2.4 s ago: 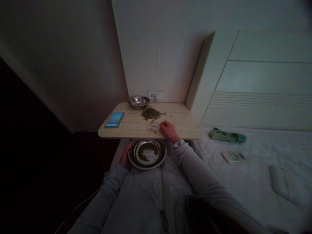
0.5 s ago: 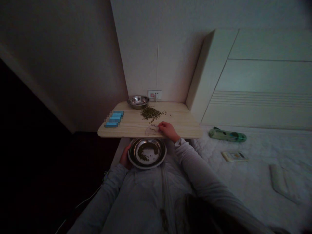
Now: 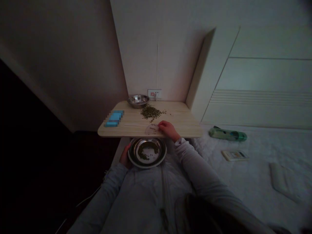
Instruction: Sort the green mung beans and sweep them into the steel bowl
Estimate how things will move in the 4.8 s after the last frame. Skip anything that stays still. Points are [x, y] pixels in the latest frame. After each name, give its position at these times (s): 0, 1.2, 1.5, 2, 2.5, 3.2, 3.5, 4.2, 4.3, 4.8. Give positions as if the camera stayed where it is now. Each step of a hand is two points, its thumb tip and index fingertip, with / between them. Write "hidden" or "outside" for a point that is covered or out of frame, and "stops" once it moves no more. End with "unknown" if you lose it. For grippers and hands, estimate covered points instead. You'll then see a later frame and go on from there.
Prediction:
clear plastic protractor: [152, 129] [155, 126] [153, 128] [151, 130] [157, 124] [164, 126] stops
right hand: [160, 127]/[158, 128] [163, 124]/[161, 125] [161, 126]/[160, 126] [159, 129]/[158, 130] [165, 123]/[163, 124] [173, 124]/[172, 126] stops

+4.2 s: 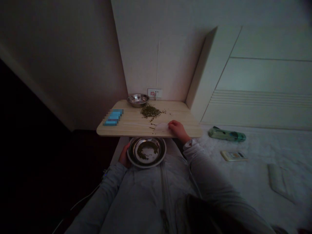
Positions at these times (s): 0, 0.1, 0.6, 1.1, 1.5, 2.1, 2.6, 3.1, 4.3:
clear plastic protractor: [161, 126] [161, 126] [162, 125] [169, 134] [162, 126] [159, 126] [160, 129] [160, 130] [157, 124]
right hand: [170, 126]/[168, 127] [171, 125]/[169, 126] [170, 124]/[169, 126] [177, 138]/[176, 136] [169, 126]/[168, 126] [167, 128]/[166, 127] [169, 130]/[167, 129] [168, 130]/[167, 129] [164, 125]/[163, 125]

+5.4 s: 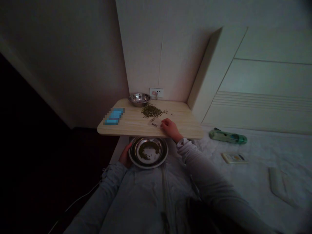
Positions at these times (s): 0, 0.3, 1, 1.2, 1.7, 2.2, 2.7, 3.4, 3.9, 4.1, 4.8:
clear plastic protractor: [155, 124] [154, 124] [152, 127] [150, 129] [156, 130] [161, 130] [165, 129] [171, 118] [168, 118] [165, 124] [166, 125]
right hand: [163, 124]/[161, 123] [162, 125]/[161, 124] [159, 132]/[159, 130] [157, 134]/[156, 133] [162, 135]/[161, 134] [168, 135]/[167, 135] [174, 133]/[173, 133] [179, 121]/[178, 120] [175, 121]/[173, 119] [173, 126]/[172, 125] [174, 127]/[173, 126]

